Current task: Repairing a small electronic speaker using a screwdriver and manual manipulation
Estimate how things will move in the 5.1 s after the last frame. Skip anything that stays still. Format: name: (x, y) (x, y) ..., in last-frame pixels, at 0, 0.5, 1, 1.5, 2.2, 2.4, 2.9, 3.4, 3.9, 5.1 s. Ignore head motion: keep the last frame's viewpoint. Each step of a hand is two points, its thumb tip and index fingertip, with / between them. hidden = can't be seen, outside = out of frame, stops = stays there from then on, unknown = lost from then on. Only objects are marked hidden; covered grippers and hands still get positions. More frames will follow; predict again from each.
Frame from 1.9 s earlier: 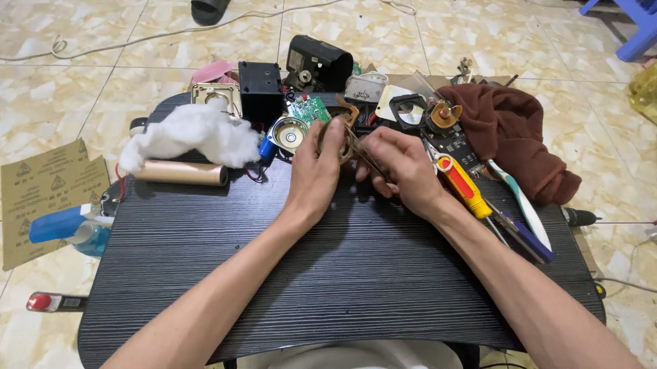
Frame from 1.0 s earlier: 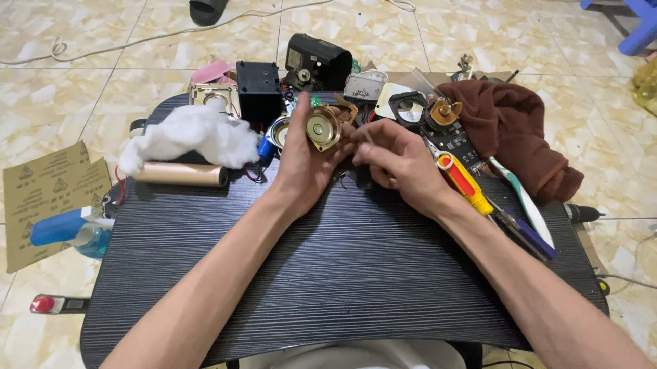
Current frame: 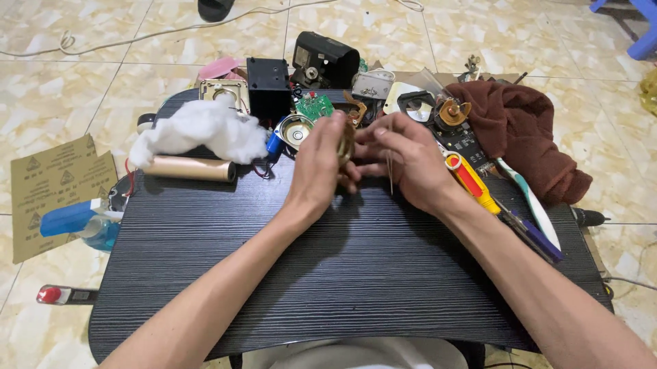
round brass speaker frame: (345, 144) (340, 144) (328, 138) (330, 148) (332, 147) (335, 146) (333, 144) (334, 148) (331, 149) (339, 149)
metal tweezers: (390, 167) (401, 157) (393, 168) (380, 167) (379, 164) (376, 160) (375, 171) (375, 164) (369, 174) (360, 176)
left hand: (339, 114)/(353, 136) (342, 112)/(347, 131) (307, 110)/(347, 126) (311, 125)/(355, 128) (322, 117)/(349, 117) (328, 119)/(351, 121) (320, 115)/(347, 119) (329, 120)/(351, 117) (324, 119)/(344, 119) (329, 113)/(344, 120)
right hand: (376, 131)/(369, 130) (388, 125)/(374, 133) (380, 153)/(373, 152) (364, 157)/(363, 157) (369, 140)/(355, 156) (371, 141)/(349, 152) (364, 174)/(355, 159) (369, 151)/(353, 160) (352, 175)/(347, 177) (351, 176)/(350, 182)

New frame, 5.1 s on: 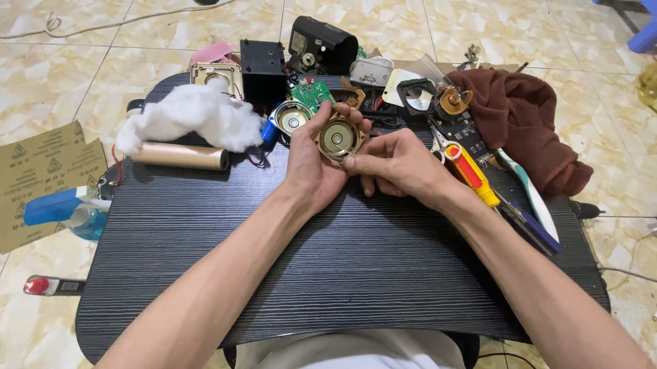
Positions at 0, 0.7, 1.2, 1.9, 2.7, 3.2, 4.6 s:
round brass speaker frame: (338, 138) (333, 140) (334, 139) (334, 139) (338, 136) (353, 133) (333, 115)
metal tweezers: (359, 166) (348, 160) (350, 161) (350, 160) (364, 153) (373, 148) (371, 160)
left hand: (328, 100)/(344, 107) (320, 98)/(338, 113) (322, 95)/(340, 113) (322, 95)/(338, 112) (316, 92)/(343, 108) (336, 103)/(358, 105) (304, 89)/(333, 89)
right hand: (350, 166)/(349, 173) (338, 164)/(346, 178) (339, 165)/(353, 179) (337, 165)/(351, 178) (340, 147)/(350, 165) (356, 136)/(363, 148) (385, 111)/(376, 127)

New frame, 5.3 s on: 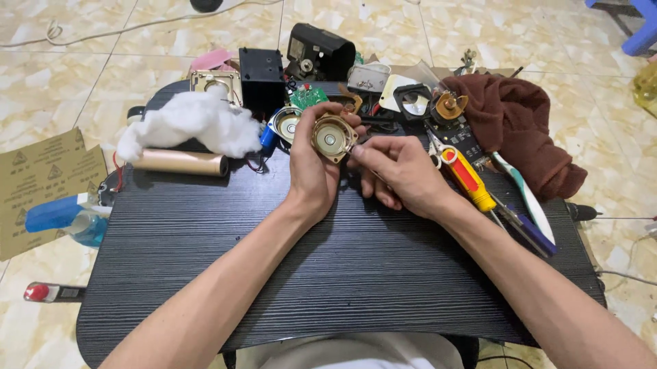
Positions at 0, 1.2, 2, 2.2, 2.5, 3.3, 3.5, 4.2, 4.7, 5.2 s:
round brass speaker frame: (333, 138) (321, 139) (323, 140) (321, 140) (322, 140) (320, 141) (317, 140) (321, 140) (322, 141) (344, 137)
metal tweezers: (372, 169) (365, 171) (353, 168) (343, 166) (346, 168) (349, 165) (352, 157) (342, 167) (343, 169) (365, 152)
left hand: (312, 110)/(337, 106) (304, 108)/(332, 114) (301, 105)/(332, 121) (302, 107)/(332, 120) (297, 105)/(333, 119) (305, 102)/(331, 117) (301, 100)/(327, 117) (307, 101)/(331, 118) (310, 109)/(332, 120) (319, 104)/(351, 102)
right hand: (353, 151)/(352, 165) (346, 161)/(352, 172) (341, 165)/(349, 176) (332, 167)/(341, 179) (340, 168)/(348, 180) (337, 163)/(351, 178) (342, 155)/(353, 171) (330, 167)/(344, 179) (331, 169)/(345, 181) (355, 145)/(352, 148)

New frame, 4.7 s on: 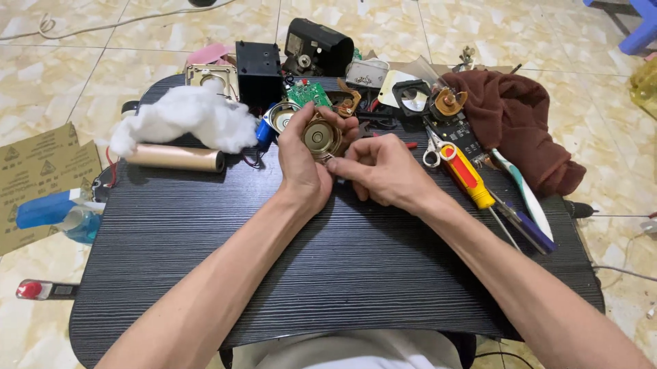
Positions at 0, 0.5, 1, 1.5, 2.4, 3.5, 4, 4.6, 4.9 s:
round brass speaker frame: (320, 137) (343, 133) (334, 138) (336, 145) (321, 143) (335, 146) (328, 142) stops
metal tweezers: (341, 165) (363, 149) (365, 147) (374, 157) (355, 152) (361, 150) (356, 151) stops
left hand: (308, 104)/(331, 116) (318, 100)/(350, 98) (309, 97)/(336, 108) (324, 102)/(350, 117) (290, 102)/(332, 115) (336, 109)/(337, 126) (312, 106)/(320, 119) stops
right hand: (329, 165)/(343, 177) (354, 142)/(350, 144) (355, 144)/(350, 139) (360, 140)/(358, 137) (343, 149)/(347, 154) (351, 146)/(352, 152) (348, 149)/(351, 157) (351, 147)/(355, 156) (349, 151)/(356, 163)

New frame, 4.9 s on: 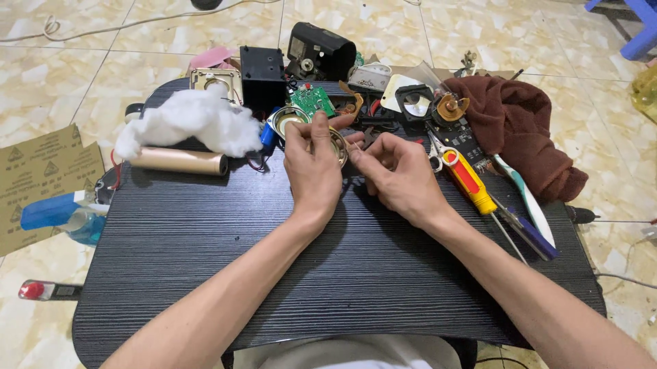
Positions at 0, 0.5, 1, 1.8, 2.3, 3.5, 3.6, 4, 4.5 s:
metal tweezers: (358, 153) (363, 143) (360, 158) (360, 159) (358, 164) (380, 169) (383, 171) (380, 163) (366, 154)
left hand: (318, 110)/(324, 127) (327, 112)/(328, 131) (319, 108)/(327, 128) (320, 108)/(328, 126) (316, 110)/(323, 128) (333, 106)/(367, 114) (331, 105)/(371, 121) (325, 105)/(369, 122) (311, 105)/(349, 119)
right hand: (353, 155)/(359, 166) (352, 141)/(359, 152) (350, 157)/(360, 172) (351, 158)/(361, 172) (349, 163)/(359, 173) (359, 154)/(356, 148) (363, 151)/(359, 149) (365, 146)/(361, 137) (355, 150)/(357, 158)

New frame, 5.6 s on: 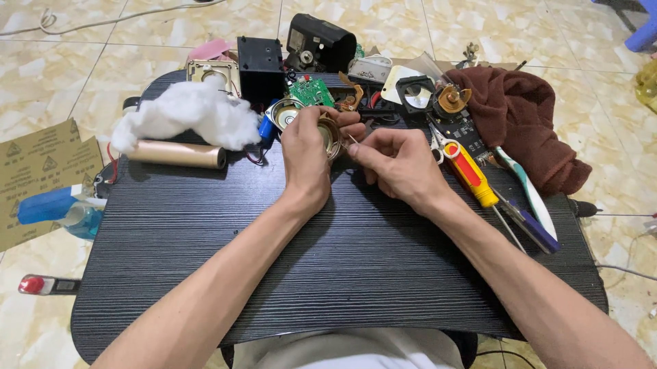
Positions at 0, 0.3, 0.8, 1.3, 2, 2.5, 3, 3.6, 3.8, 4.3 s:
round brass speaker frame: (327, 137) (328, 133) (329, 134) (337, 135) (347, 121) (333, 134) (340, 136) (327, 137) (329, 138) (335, 137)
metal tweezers: (360, 149) (363, 148) (360, 148) (395, 160) (414, 158) (410, 147) (396, 177) (382, 171) (369, 154) (372, 151)
left hand: (320, 109)/(339, 114) (316, 100)/(338, 108) (303, 98)/(344, 110) (318, 98)/(350, 116) (326, 76)/(359, 91) (316, 98)/(343, 116) (325, 102)/(351, 113) (309, 103)/(349, 117) (311, 100)/(351, 116) (317, 99)/(354, 113)
right hand: (351, 149)/(353, 160) (354, 150)/(358, 161) (356, 149)/(358, 160) (394, 115)/(381, 133) (405, 116)/(400, 134) (400, 114)/(394, 139) (366, 148)/(368, 163) (349, 153)/(352, 158) (355, 152)/(357, 155) (356, 148)/(358, 150)

